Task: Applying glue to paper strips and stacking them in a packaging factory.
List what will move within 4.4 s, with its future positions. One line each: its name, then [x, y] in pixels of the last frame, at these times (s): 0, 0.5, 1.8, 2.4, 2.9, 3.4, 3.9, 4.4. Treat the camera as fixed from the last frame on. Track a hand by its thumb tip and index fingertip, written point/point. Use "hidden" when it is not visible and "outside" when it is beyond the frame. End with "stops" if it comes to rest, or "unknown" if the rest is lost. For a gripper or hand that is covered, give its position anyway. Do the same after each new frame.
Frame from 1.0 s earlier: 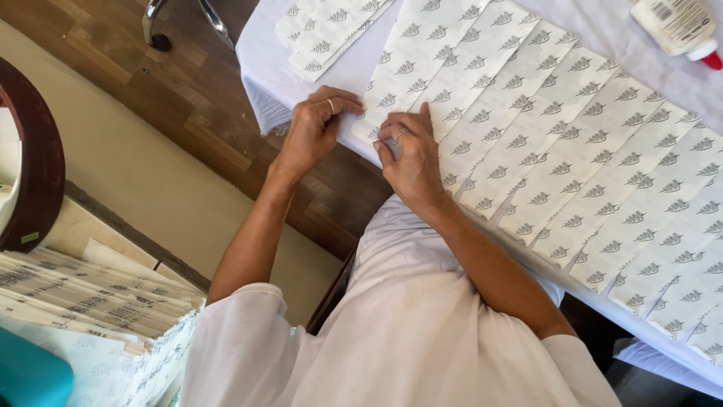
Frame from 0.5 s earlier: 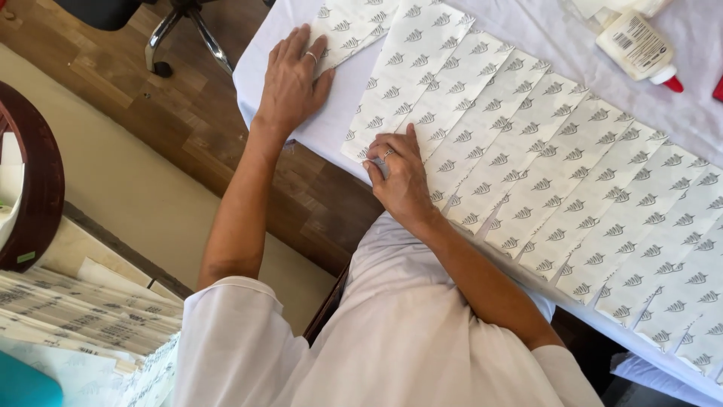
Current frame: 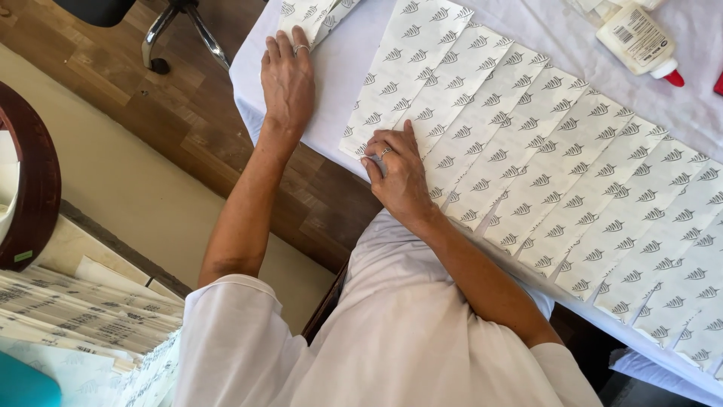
white leaf-printed paper strip: [314, 14] [346, 25] [376, 56] [369, 61] stops
white leaf-printed paper strip: hidden hidden [301, 37] [301, 37] [310, 41] [303, 38] [311, 50] [328, 48]
left hand: [292, 55]/[294, 28] [325, 58]/[333, 51] [354, 85]/[343, 65] [330, 100]/[329, 73] [317, 70]/[280, 31] [309, 60]/[285, 32] [308, 72]/[292, 37] [321, 60]/[285, 29]
right hand: [366, 158]/[368, 157] [367, 156]/[368, 156] [367, 154]/[367, 157] [363, 154]/[356, 141] [319, 140]/[324, 126] [322, 135]/[324, 123] stops

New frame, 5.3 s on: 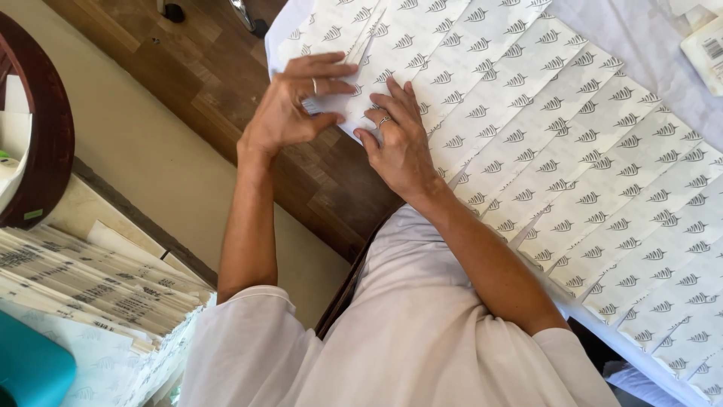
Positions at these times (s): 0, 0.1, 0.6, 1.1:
left hand: [346, 115]/[355, 90] [349, 125]/[357, 99] [351, 115]/[351, 111] [358, 113]/[352, 100]
right hand: [355, 126]/[365, 114] [354, 127]/[364, 117] [359, 121]/[365, 126] [370, 120]/[371, 120]

